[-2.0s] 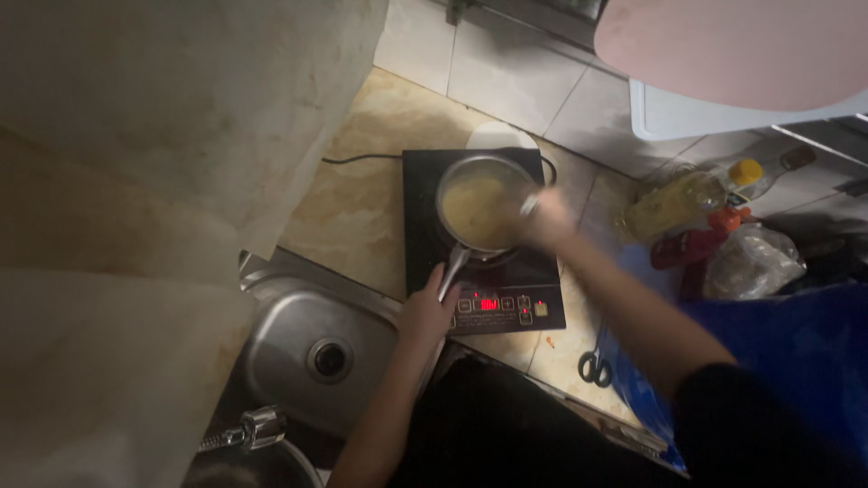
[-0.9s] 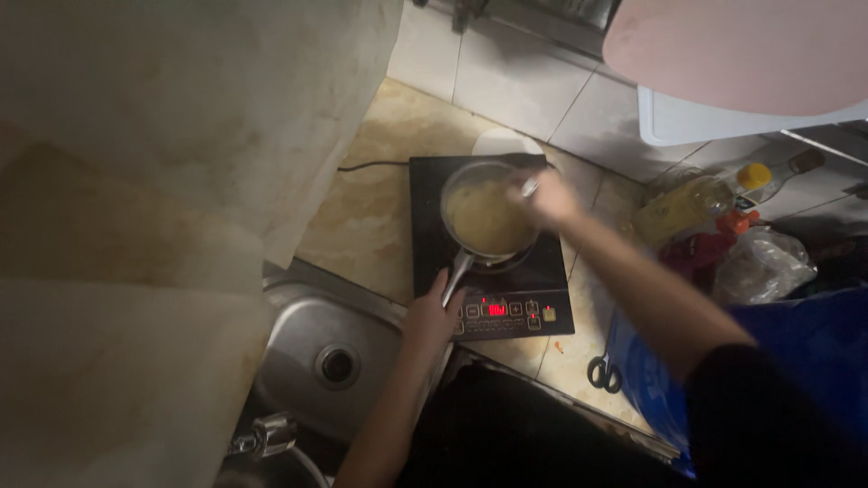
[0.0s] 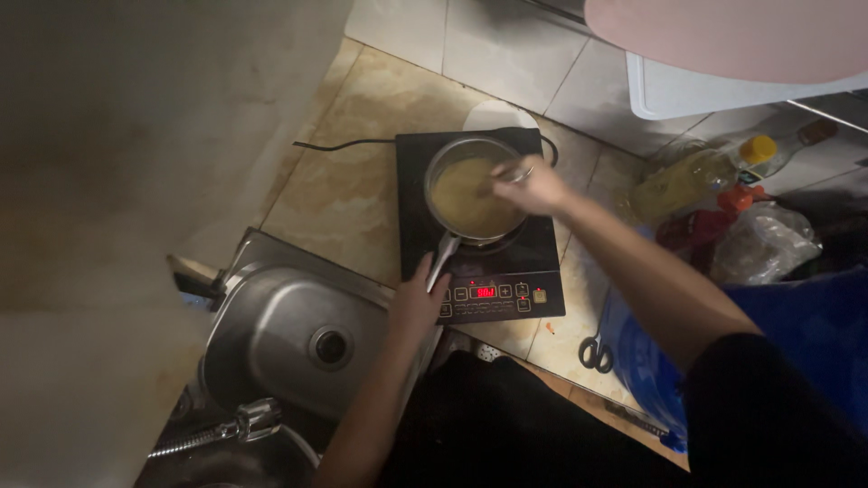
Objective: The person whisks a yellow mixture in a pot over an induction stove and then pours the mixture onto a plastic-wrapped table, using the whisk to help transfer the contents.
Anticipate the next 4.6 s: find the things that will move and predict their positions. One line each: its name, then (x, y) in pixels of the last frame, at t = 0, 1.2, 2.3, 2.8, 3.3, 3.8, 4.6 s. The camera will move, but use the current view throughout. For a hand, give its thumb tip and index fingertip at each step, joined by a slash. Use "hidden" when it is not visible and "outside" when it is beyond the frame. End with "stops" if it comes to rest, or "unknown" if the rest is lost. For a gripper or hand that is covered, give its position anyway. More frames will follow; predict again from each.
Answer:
metal wire whisk: (499, 182) (514, 197) (529, 201) (520, 184) (535, 205) (516, 174) (510, 210)
right hand: (496, 180)/(495, 173) (536, 205)/(545, 200) (532, 201)/(554, 198) (555, 206)/(556, 203) (544, 210)/(551, 213) (539, 186)/(540, 186) (534, 203)/(537, 203)

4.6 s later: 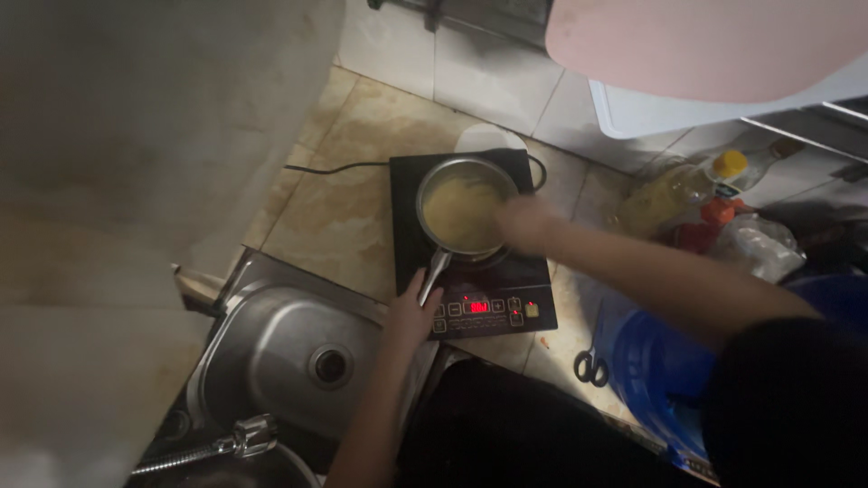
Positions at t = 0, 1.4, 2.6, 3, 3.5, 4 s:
metal wire whisk: (495, 220) (520, 209) (502, 210) (506, 208) (507, 185) (512, 232)
right hand: (517, 212)/(521, 212) (518, 222)/(537, 212) (531, 216)/(533, 214) (529, 215)/(531, 213) (535, 204)/(540, 199) (517, 224)/(534, 218)

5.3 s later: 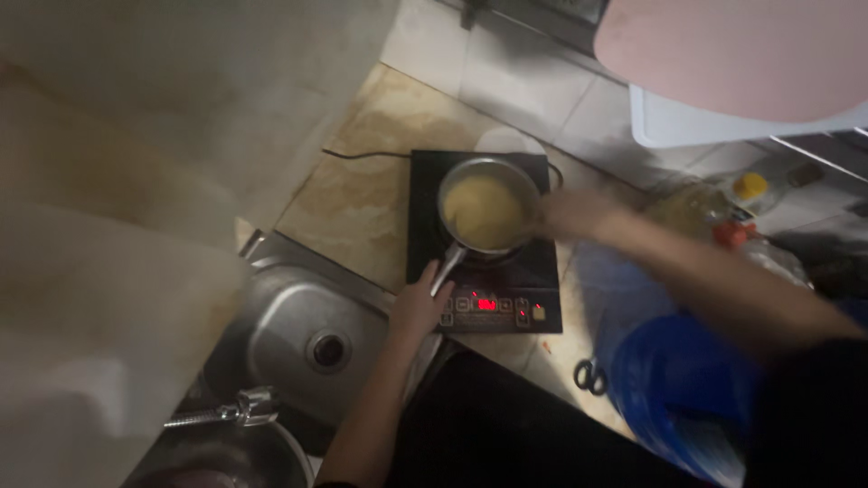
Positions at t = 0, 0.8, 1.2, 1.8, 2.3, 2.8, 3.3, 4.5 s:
metal wire whisk: (526, 225) (523, 213) (519, 199) (522, 219) (531, 198) (506, 193) (517, 197) (518, 236)
left hand: (449, 283)/(432, 259) (518, 335)/(511, 302) (446, 279)/(429, 251) (456, 286)/(440, 258) stops
right hand: (525, 224)/(540, 216) (520, 217)/(534, 214) (546, 212)/(553, 208) (552, 232)/(553, 230) (544, 213)/(547, 212) (536, 210)/(537, 207) (542, 215)/(538, 210) (534, 232)/(545, 235)

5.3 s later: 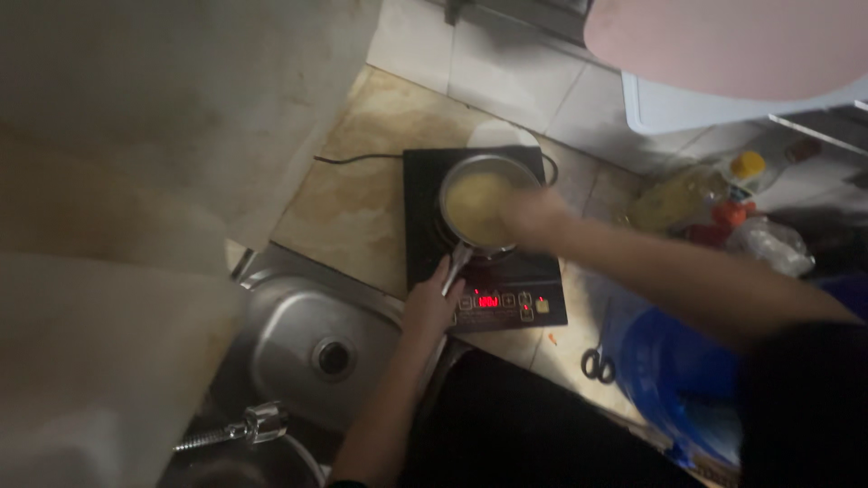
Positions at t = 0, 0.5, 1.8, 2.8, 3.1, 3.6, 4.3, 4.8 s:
metal wire whisk: (506, 210) (522, 187) (511, 219) (504, 202) (532, 225) (510, 239) (519, 244) (498, 240)
left hand: (461, 283)/(445, 256) (459, 280)/(443, 252) (469, 284)/(451, 256) (471, 294)/(463, 298) (476, 297)/(467, 298) (479, 300)/(468, 298) (475, 301)/(465, 298) (479, 294)/(464, 286)
right hand: (521, 218)/(523, 213) (534, 194)/(539, 192) (524, 219)/(530, 216) (500, 208)/(497, 203) (531, 219)/(523, 221) (498, 261)/(496, 263) (501, 261)/(505, 266) (506, 252)/(506, 253)

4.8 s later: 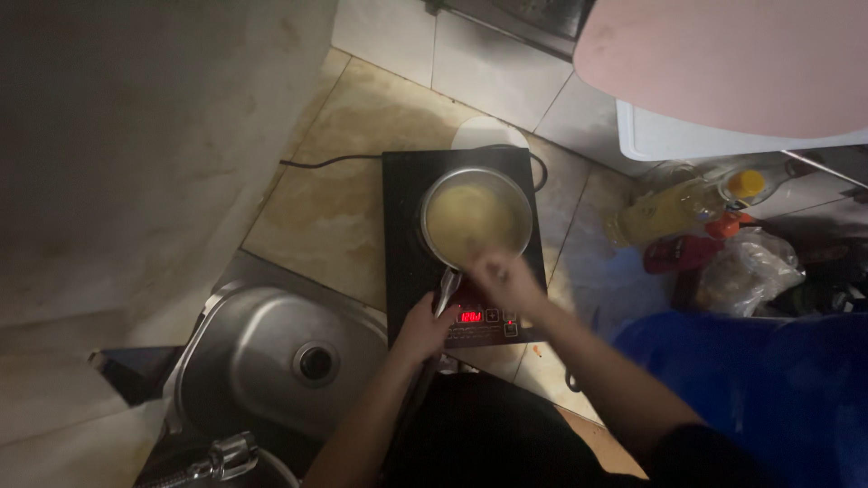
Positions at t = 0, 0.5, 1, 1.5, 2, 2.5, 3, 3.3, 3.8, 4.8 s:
stainless steel saucepan: (476, 222) (480, 222) (491, 251) (427, 305) (410, 335) (530, 392) outside outside outside outside
metal wire whisk: (479, 255) (511, 263) (511, 290) (460, 332) (445, 365) (533, 434) outside outside outside outside
left hand: (459, 307)/(445, 297) (455, 310)/(445, 306) (462, 352)/(446, 339) (410, 422)/(406, 422) (392, 455)/(385, 455) (442, 465)/(440, 449) outside outside outside outside
right hand: (487, 268)/(487, 268) (489, 272)/(489, 273) (517, 303)/(517, 310) (508, 359)/(523, 332) (514, 340)/(522, 305) outside outside outside outside outside

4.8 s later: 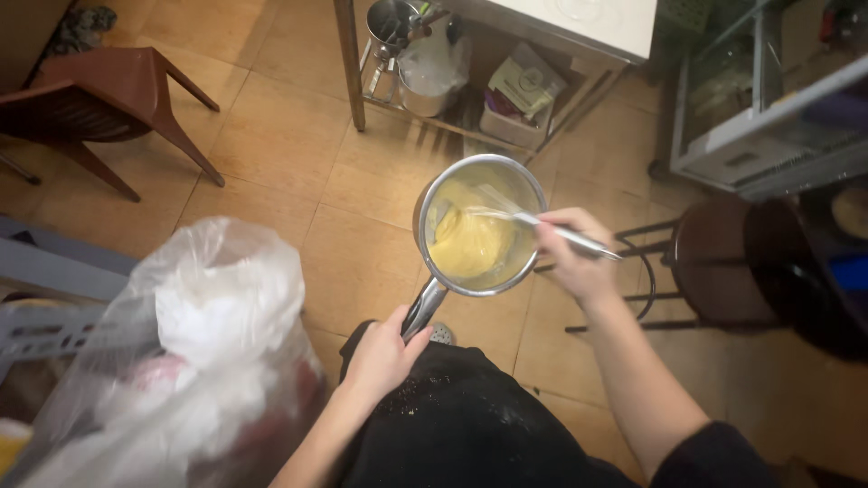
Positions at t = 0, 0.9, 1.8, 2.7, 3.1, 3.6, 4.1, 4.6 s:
stainless steel saucepan: (480, 226) outside outside outside outside outside outside outside
metal wire whisk: (530, 220) outside outside outside outside outside outside outside
left hand: (427, 334)/(411, 331) (367, 32)/(358, 32) outside outside outside outside outside outside
right hand: (544, 230)/(542, 226) outside outside outside outside outside outside outside

